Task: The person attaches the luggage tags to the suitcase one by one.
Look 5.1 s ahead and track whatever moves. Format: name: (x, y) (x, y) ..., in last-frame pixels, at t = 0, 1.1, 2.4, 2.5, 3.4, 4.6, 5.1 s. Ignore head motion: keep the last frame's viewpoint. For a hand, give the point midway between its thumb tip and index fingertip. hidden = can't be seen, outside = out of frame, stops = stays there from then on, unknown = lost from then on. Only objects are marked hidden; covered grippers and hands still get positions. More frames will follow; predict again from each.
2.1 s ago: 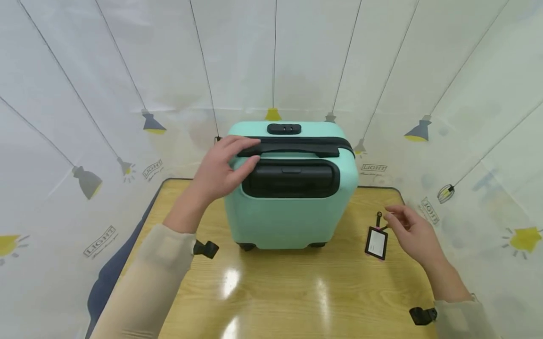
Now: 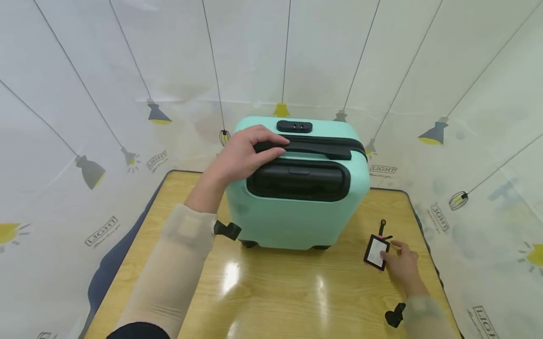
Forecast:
pink luggage tag with black strap: (377, 252) (378, 259) (397, 217) (396, 216) (343, 207) (322, 208) (314, 200)
left hand: (285, 149) (285, 150) (286, 151) (286, 150) (298, 169) (321, 191) (311, 188)
right hand: (381, 242) (381, 241) (401, 205) (400, 204) (345, 194) (319, 188) (313, 183)

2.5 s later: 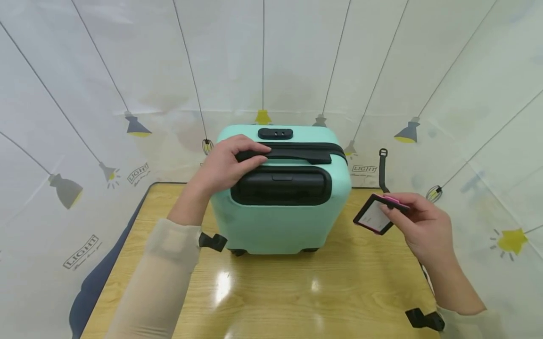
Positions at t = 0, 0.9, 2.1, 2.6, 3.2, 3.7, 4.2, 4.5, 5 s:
pink luggage tag with black strap: (376, 215) (325, 209) (305, 212) (297, 204) (296, 206) (296, 201) (287, 194) (277, 187) (283, 196)
left hand: (269, 157) (281, 175) (304, 196) (293, 193) (285, 198) (294, 205) (293, 190) (277, 178) (286, 188)
right hand: (380, 202) (328, 197) (302, 192) (296, 188) (295, 184) (298, 179) (288, 186) (288, 195) (296, 188)

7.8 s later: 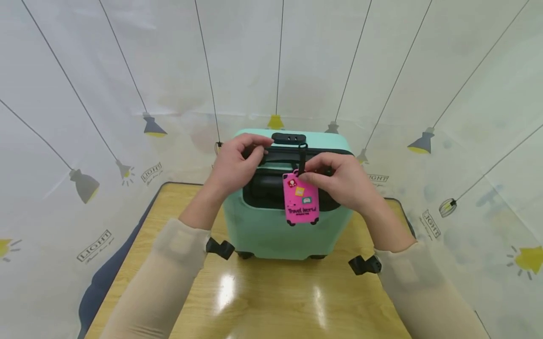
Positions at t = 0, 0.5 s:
left hand: (269, 147) (284, 153)

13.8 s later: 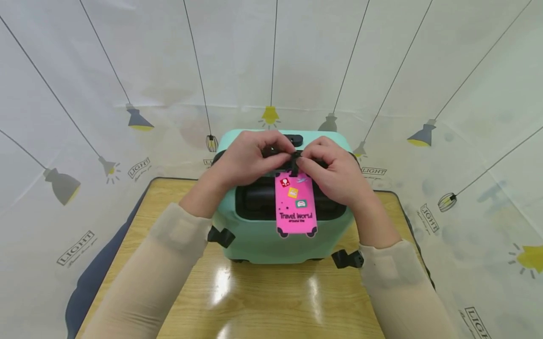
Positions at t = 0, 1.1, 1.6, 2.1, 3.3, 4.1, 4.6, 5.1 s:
right hand: (300, 167) (304, 155) (302, 157) stops

